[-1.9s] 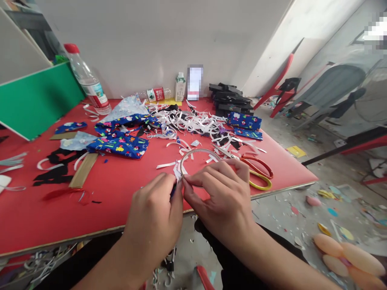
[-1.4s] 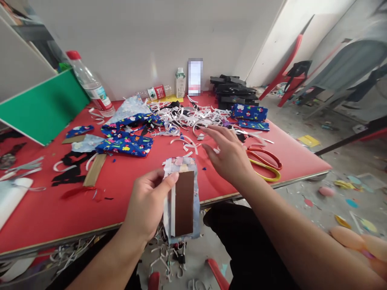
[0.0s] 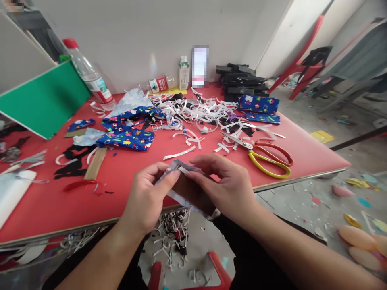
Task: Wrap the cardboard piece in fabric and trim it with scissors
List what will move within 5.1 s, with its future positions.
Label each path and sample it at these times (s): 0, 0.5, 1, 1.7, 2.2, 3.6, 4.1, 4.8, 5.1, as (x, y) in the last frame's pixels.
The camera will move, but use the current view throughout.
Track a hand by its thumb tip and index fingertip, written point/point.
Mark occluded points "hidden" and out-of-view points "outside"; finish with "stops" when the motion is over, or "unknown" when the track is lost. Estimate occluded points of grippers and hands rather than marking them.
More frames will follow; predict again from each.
cardboard piece with blue patterned fabric: (190, 190) (189, 197) (188, 199) (189, 200) (189, 202) (190, 197) stops
left hand: (182, 169)/(181, 172) (181, 171)/(189, 171) (180, 173)/(189, 173) (181, 175)/(189, 175) (179, 176)/(188, 177) (183, 175)/(192, 179) (185, 176)/(193, 184) (187, 178)/(197, 182) (187, 177)/(197, 181)
right hand: (188, 173)/(187, 168) (189, 178)/(178, 179) (189, 180)/(177, 182) (191, 181)/(182, 183) (189, 184)/(183, 184) (191, 178)/(190, 180) (190, 179)/(188, 183) stops

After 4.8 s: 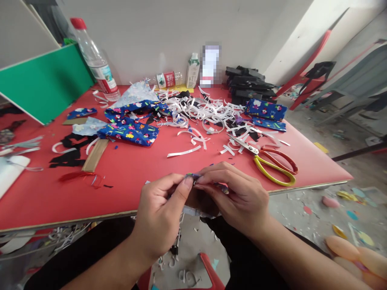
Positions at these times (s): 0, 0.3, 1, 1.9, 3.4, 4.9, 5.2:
cardboard piece with blue patterned fabric: (199, 200) (199, 199) (190, 190) (183, 208) (187, 178) (182, 182) (181, 181)
white tape backing strip: hidden hidden (194, 179) (203, 170) hidden (231, 165) (231, 165)
left hand: (195, 178)/(205, 182) (195, 176)/(206, 182) (176, 163)/(183, 168) (176, 161)/(176, 174) (181, 209)/(182, 181) (164, 186)/(157, 200) (162, 177)/(152, 191)
right hand: (202, 180)/(197, 185) (200, 181)/(198, 184) (200, 180)/(200, 184) (194, 179)/(196, 196) (203, 188)/(195, 189) (201, 187)/(207, 192) (201, 187)/(209, 192)

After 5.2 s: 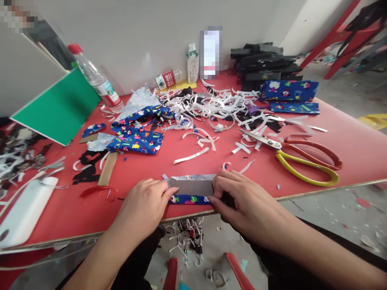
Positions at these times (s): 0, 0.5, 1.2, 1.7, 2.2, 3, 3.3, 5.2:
cardboard piece with blue patterned fabric: (190, 188) (190, 187) (195, 186) (195, 186) (188, 187) (205, 180) (206, 184) (172, 161)
scissors with red and yellow handles: (291, 154) (291, 154) (291, 154) (291, 154) (291, 154) (291, 154) (291, 154) (307, 137)
left hand: (171, 186)/(162, 201) (206, 226)/(203, 204) (207, 224)/(220, 199) (214, 225)/(206, 198) (195, 225)/(189, 205) (192, 197)/(186, 178) (191, 187)/(193, 190) (175, 168)/(171, 168)
right hand: (213, 194)/(222, 201) (214, 194)/(223, 202) (226, 191)/(238, 204) (231, 179)/(238, 185) (206, 189)/(203, 188) (199, 181)/(203, 170) (196, 188)/(199, 177) (291, 150)/(308, 133)

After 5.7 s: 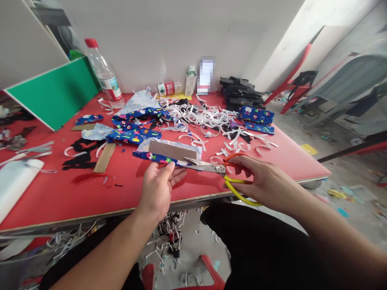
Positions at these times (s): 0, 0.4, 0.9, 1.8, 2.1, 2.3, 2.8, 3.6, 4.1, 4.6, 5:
cardboard piece with blue patterned fabric: (171, 153) (172, 154) (171, 155) (180, 155) (180, 158) (181, 158) stops
scissors with red and yellow handles: (228, 172) (224, 174) (220, 176) (219, 177) (218, 178) (218, 178) (211, 176) stops
left hand: (179, 160)/(172, 162) (176, 160)/(171, 164) (173, 157)/(170, 162) (180, 161)/(180, 165) (177, 160)/(176, 166) (176, 159)/(176, 166) (186, 165)/(186, 165) (191, 169)/(191, 170) (189, 168)/(192, 169) (191, 170)/(196, 170) (192, 170)/(196, 169)
right hand: (228, 178)/(225, 165) (222, 182)/(221, 169) (218, 184)/(218, 172) (218, 185)/(221, 181) (216, 185)/(219, 180) (217, 185)/(221, 180) (211, 184)/(216, 179) (212, 184)/(218, 177) (209, 186)/(220, 185) (211, 183)/(219, 180) (211, 183)/(219, 178)

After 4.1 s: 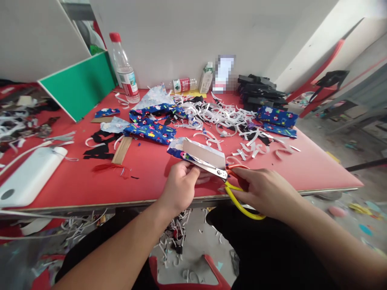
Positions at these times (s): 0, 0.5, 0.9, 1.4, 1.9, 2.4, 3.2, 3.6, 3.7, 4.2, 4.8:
cardboard piece with blue patterned fabric: (200, 155) (201, 156) (201, 155) (201, 156) (201, 156) (202, 155) (205, 154) (207, 160) (207, 159) (200, 149) (202, 152)
scissors with red and yellow handles: (229, 177) (228, 176) (228, 176) (226, 174) (228, 174) (224, 173) (225, 172) (235, 167) (246, 158) (239, 172) (231, 178)
left hand: (207, 166)/(209, 166) (208, 168)/(213, 169) (209, 168)/(214, 167) (212, 168)/(216, 171) (207, 170)/(206, 166) (210, 171)/(207, 161) (211, 172)/(212, 164) (212, 170)/(210, 164) (211, 168)/(206, 163) (203, 156)/(199, 161) (206, 162)/(206, 164)
right hand: (224, 185)/(235, 186) (226, 183)/(235, 181) (226, 183)/(234, 179) (226, 182)/(234, 175) (227, 181)/(231, 172) (224, 181)/(225, 173) (228, 182)/(226, 169) (226, 170)/(240, 178) (228, 162)/(244, 171) (235, 178)/(242, 174) (226, 184)/(235, 181)

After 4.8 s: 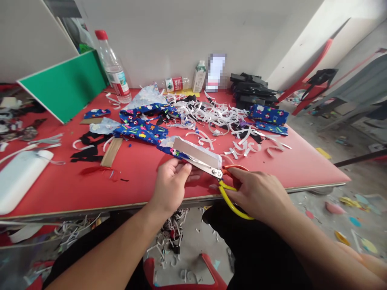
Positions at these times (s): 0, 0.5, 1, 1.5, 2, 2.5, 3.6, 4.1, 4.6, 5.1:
cardboard piece with blue patterned fabric: (192, 152) (192, 157) (195, 155) (195, 154) (195, 155) (196, 157) (191, 154) (182, 151) stops
scissors with red and yellow handles: (223, 177) (224, 179) (224, 179) (224, 179) (222, 178) (222, 177) (225, 181) (233, 173) (232, 182) (231, 182)
left hand: (196, 163)/(196, 165) (193, 161)/(194, 167) (190, 158)/(193, 170) (192, 158)/(194, 173) (194, 159)/(191, 178) (194, 159)/(195, 176) (190, 158)/(188, 168) (182, 153)/(179, 159) (185, 156)/(178, 158) (185, 156)/(178, 159)
right hand: (218, 184)/(227, 181) (226, 186)/(232, 183) (222, 187)/(228, 180) (225, 187)/(228, 180) (217, 185)/(226, 179) (226, 185)/(230, 179) (227, 187)/(235, 186) (229, 180)/(239, 179) (233, 186)/(242, 189) (231, 186)/(239, 186)

